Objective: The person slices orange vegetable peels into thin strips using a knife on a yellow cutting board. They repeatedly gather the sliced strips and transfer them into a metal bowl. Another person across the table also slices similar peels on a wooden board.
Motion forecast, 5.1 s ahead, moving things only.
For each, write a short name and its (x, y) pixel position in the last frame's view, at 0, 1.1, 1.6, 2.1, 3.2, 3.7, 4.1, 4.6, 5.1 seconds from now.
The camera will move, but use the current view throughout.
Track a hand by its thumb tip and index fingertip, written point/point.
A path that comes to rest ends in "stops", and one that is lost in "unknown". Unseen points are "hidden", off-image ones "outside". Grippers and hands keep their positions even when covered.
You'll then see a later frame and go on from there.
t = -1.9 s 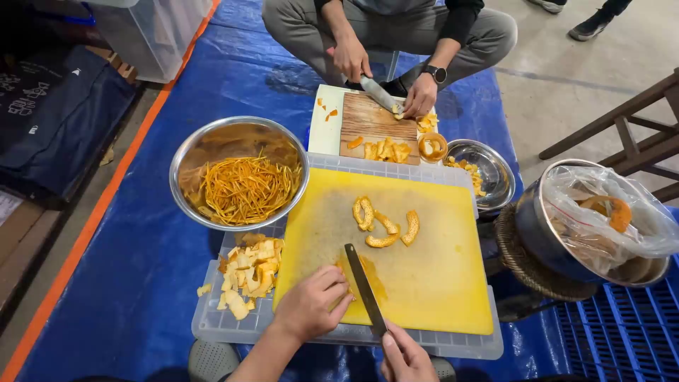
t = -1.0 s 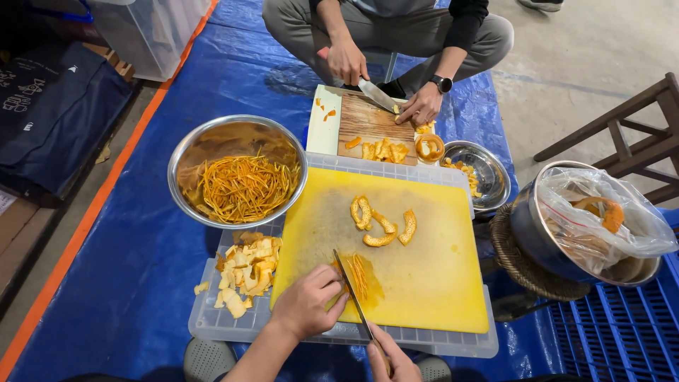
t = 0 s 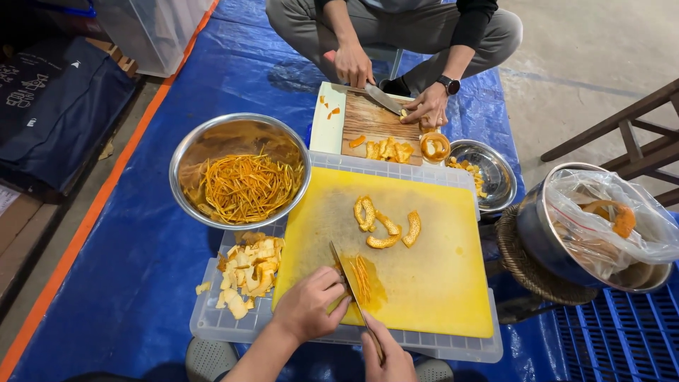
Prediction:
kitchen knife with dark blade and wooden handle: (356, 302) (362, 307) (365, 316) (361, 298) (366, 316) (360, 308) (361, 309) (370, 303) (369, 312)
left hand: (350, 297)/(343, 296) (350, 296)/(343, 294) (351, 296)/(341, 295) (350, 295)/(344, 292) (348, 294)/(344, 293) (348, 294)/(342, 294) (347, 294)/(341, 294) (348, 293)/(344, 292) (348, 294)/(351, 278)
right hand: (364, 334)/(362, 312) (374, 340)/(370, 321) (379, 349)/(369, 332) (373, 328)/(364, 314) (380, 352)/(373, 333) (371, 340)/(370, 322) (374, 338)/(366, 321) (381, 336)/(376, 318) (380, 344)/(375, 326)

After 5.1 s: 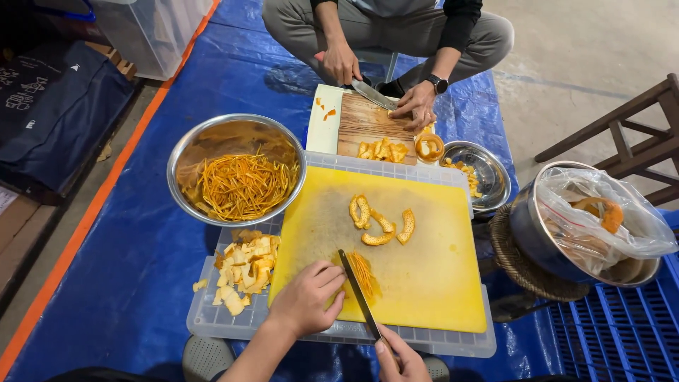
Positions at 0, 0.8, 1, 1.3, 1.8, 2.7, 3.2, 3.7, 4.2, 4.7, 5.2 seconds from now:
kitchen knife with dark blade and wooden handle: (366, 311) (368, 290) (368, 293) (369, 292) (355, 299) (359, 310) (367, 298) (358, 302) (358, 303) (362, 313) (353, 294)
right hand: (377, 342)/(372, 325) (375, 321)/(376, 299) (377, 332)/(381, 305) (379, 325)/(381, 304) (366, 331)/(361, 314) (368, 342)/(364, 322) (379, 329)/(372, 311) (370, 335)/(366, 315) (369, 337)/(366, 316) (374, 347)/(367, 329) (363, 328)/(361, 308)

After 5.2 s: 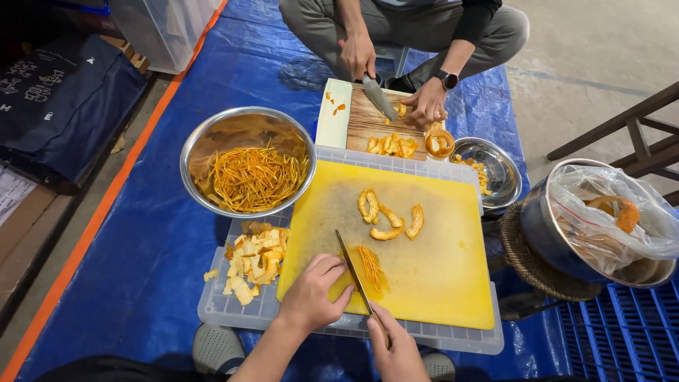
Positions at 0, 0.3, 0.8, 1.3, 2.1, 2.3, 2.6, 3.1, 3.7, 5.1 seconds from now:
kitchen knife with dark blade and wooden handle: (361, 290) (369, 304) (369, 300) (380, 293) (367, 301) (365, 300) (367, 303) (358, 286) (370, 285) (382, 285)
left hand: (351, 286)/(349, 267) (351, 285)/(347, 266) (352, 285)/(349, 266) (355, 283)/(348, 267) (353, 283)/(349, 265) (352, 283)/(350, 266) (352, 283)/(350, 267) (350, 282)/(348, 269) (351, 275)/(347, 260) (353, 270)/(351, 265)
right hand: (371, 324)/(369, 305) (384, 334)/(378, 315) (380, 335)/(377, 314) (391, 332)/(387, 309) (379, 335)/(375, 313) (377, 334)/(374, 314) (378, 337)/(374, 317) (366, 319)/(365, 300) (384, 317)/(375, 297) (394, 324)/(388, 302)

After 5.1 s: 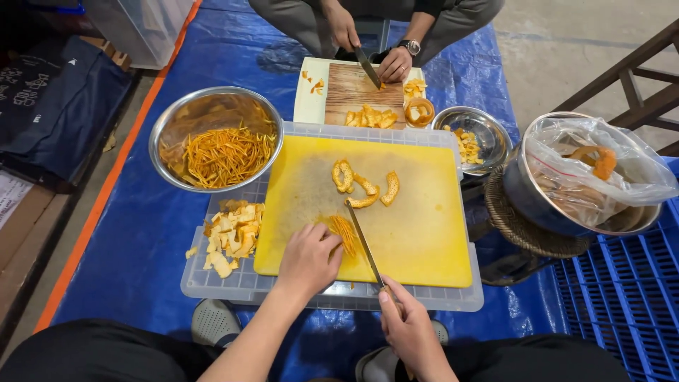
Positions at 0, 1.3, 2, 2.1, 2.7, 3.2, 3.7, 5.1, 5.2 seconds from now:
kitchen knife with dark blade and wooden handle: (370, 258) (376, 263) (361, 278) (358, 275) (266, 178) (258, 191) (282, 227) (451, 214) (451, 215)
bunch of thin orange peel strips: (345, 233) (345, 233) (331, 229) (327, 227) (188, 146) (179, 154) hidden hidden hidden
left hand: (341, 246)/(339, 242) (253, 247)/(260, 243) (346, 232)/(341, 221) (342, 232)/(341, 221) (212, 158)/(204, 180) (240, 167)/(238, 186) (205, 152)/(201, 119) (354, 256)/(360, 251) (361, 266)/(370, 262)
right hand: (383, 294)/(377, 275) (394, 294)/(389, 281) (381, 305)/(367, 296) (377, 307)/(364, 297) (288, 215)/(289, 197) (277, 221)/(277, 208) (311, 263)/(312, 243) (461, 260)/(459, 240) (459, 258)/(458, 240)

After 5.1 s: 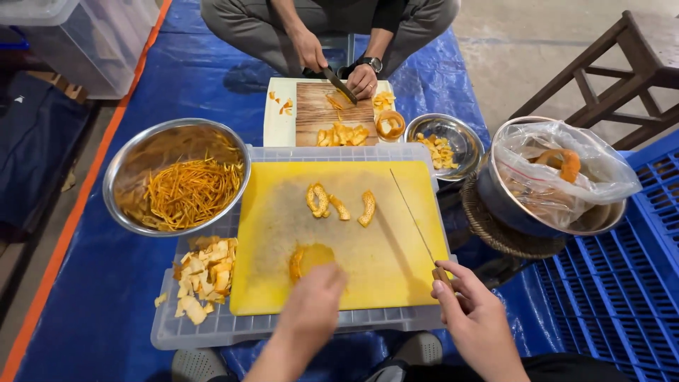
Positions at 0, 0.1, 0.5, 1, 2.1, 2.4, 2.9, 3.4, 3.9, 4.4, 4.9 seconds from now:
kitchen knife with dark blade and wooden handle: (422, 239) (423, 239) (425, 241) (424, 245) (357, 297) (345, 299) (334, 301) (326, 286) (327, 285) (329, 294) (337, 284)
curved orange peel piece: (296, 265) (296, 265) (296, 265) (296, 265) (303, 278) (304, 275) (299, 274) (298, 276) (302, 276) (300, 282) (303, 282)
left hand: (330, 289)/(336, 284) (339, 298)/(348, 292) (343, 313)/(346, 305) (345, 321)/(353, 319) (315, 294)/(316, 283) (323, 293)/(320, 283) (320, 294)/(318, 285) (318, 295)/(312, 291) (318, 295)/(312, 292) (319, 295)/(318, 288) (325, 293)/(309, 286)
right hand: (437, 287)/(434, 265) (435, 286)/(432, 265) (440, 287)/(438, 266) (439, 287)/(438, 271) (367, 332)/(362, 317) (359, 338)/(354, 315) (354, 339)/(347, 318) (339, 319)/(336, 297) (338, 315)/(334, 294) (340, 325)/(338, 300) (352, 318)/(345, 295)

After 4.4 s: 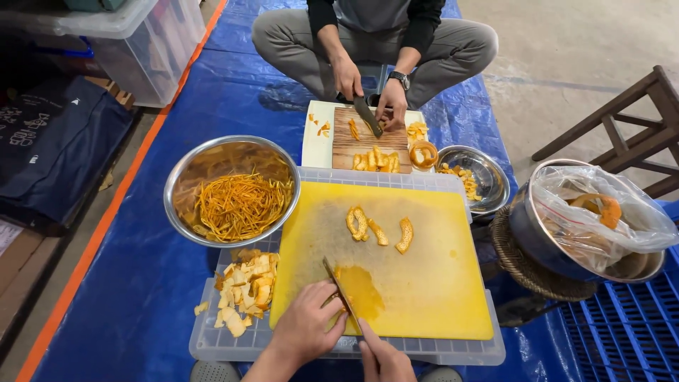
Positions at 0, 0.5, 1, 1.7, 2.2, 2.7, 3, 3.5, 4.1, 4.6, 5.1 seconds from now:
kitchen knife with dark blade and wooden handle: (352, 312) (362, 302) (414, 289) (437, 283) (432, 288) (429, 290) (430, 288) (386, 303) (353, 319) (356, 328) (346, 308)
left hand: (346, 312)/(345, 304) (352, 310)/(337, 302) (348, 286)/(345, 293) (329, 279)/(339, 282) (333, 277)/(336, 290) (333, 285)/(342, 288) (319, 245)/(330, 246) (242, 219)/(249, 208) (342, 299)/(338, 299) (340, 296)/(332, 302) (340, 303)/(334, 303)
right hand: (362, 345)/(360, 319) (376, 338)/(368, 314) (424, 320)/(416, 302) (446, 321)/(442, 302) (439, 318)/(436, 302) (436, 321)/(432, 305) (437, 319)/(433, 303) (401, 341)/(396, 313) (367, 358)/(361, 324) (376, 373)/(370, 342) (358, 344)/(353, 315)

